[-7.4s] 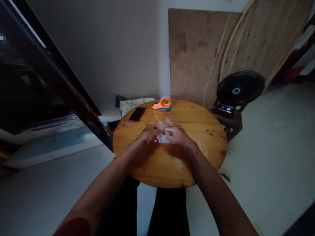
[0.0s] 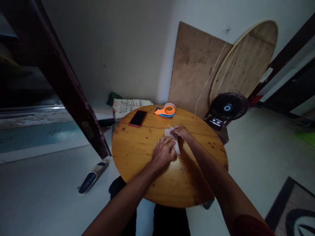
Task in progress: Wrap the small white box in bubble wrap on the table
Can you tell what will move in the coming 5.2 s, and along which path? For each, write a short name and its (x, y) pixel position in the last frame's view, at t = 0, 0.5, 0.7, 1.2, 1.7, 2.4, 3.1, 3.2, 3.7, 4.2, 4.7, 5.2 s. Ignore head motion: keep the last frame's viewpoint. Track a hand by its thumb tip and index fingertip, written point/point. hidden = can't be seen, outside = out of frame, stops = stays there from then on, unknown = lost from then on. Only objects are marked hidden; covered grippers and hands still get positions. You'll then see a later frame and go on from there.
small white box in bubble wrap: (172, 139) (171, 137) (171, 136) (171, 135) (172, 139) (173, 144) (172, 149) (172, 149) (172, 150) (171, 150) (173, 149) (171, 152)
left hand: (172, 149)/(177, 145) (172, 149)/(176, 145) (172, 149)/(175, 145) (171, 149)/(176, 145) (170, 146)/(168, 144) (171, 146)/(170, 140) (168, 147)/(171, 142) (169, 147)/(171, 145) (166, 152)/(170, 146) (167, 153)/(170, 146) (173, 149)/(170, 145) (169, 145)/(169, 147)
right hand: (171, 133)/(174, 133) (171, 129)/(172, 129) (171, 127)/(172, 127) (172, 126)/(174, 128) (175, 134)/(177, 135) (179, 142)/(180, 142) (177, 150)/(174, 148) (177, 150)/(174, 150) (176, 154)/(173, 152) (176, 154)/(172, 151) (177, 152)/(176, 147) (172, 157)/(174, 148)

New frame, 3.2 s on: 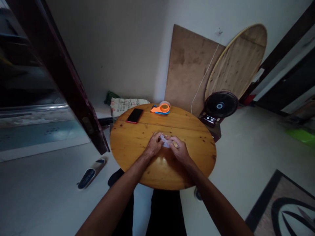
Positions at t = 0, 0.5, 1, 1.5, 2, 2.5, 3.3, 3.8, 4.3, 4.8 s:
right hand: (169, 142)/(167, 142) (169, 145)/(167, 144) (169, 146)/(166, 143) (169, 144)/(169, 139) (165, 148)/(167, 141) (167, 146)/(167, 139) (168, 142)/(165, 140) (168, 142)/(165, 141) (167, 143)/(163, 139) (167, 145)/(164, 137)

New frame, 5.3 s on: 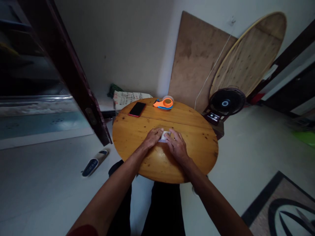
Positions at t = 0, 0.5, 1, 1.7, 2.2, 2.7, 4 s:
left hand: (164, 129)/(164, 136) (166, 133)/(166, 134) (165, 134)/(167, 132) (165, 133)/(164, 127) (166, 134)/(165, 126) (167, 133)/(165, 126) (166, 131)/(166, 131)
right hand: (168, 140)/(164, 134) (168, 140)/(165, 137) (167, 141)/(166, 136) (173, 136)/(174, 129) (170, 128)/(169, 127) (168, 129)/(167, 131) (168, 134)/(165, 134)

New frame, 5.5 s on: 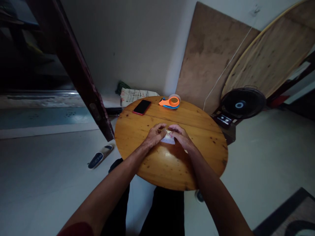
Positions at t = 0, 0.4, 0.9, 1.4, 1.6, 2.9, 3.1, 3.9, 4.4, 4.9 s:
left hand: (167, 132)/(168, 127) (166, 135)/(172, 133) (166, 135)/(173, 134) (165, 131)/(168, 130) (164, 131)/(167, 129) (164, 130)/(164, 128) (165, 131)/(164, 129) (168, 133)/(167, 131) stops
right hand: (170, 134)/(169, 128) (171, 134)/(169, 127) (172, 134)/(170, 126) (174, 131)/(172, 127) (173, 131)/(172, 127) (175, 129)/(174, 125) (174, 128)/(174, 126) (174, 124)/(173, 125) (174, 124)/(174, 122) (171, 126)/(173, 120)

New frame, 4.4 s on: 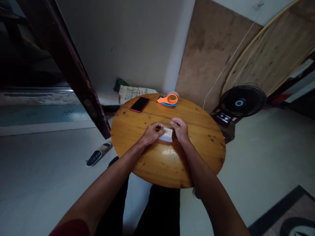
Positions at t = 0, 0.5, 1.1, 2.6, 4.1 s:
right hand: (171, 122)/(172, 120) (169, 123)/(171, 118) (170, 127)/(167, 123) (168, 131)/(167, 123) (167, 132)/(167, 128)

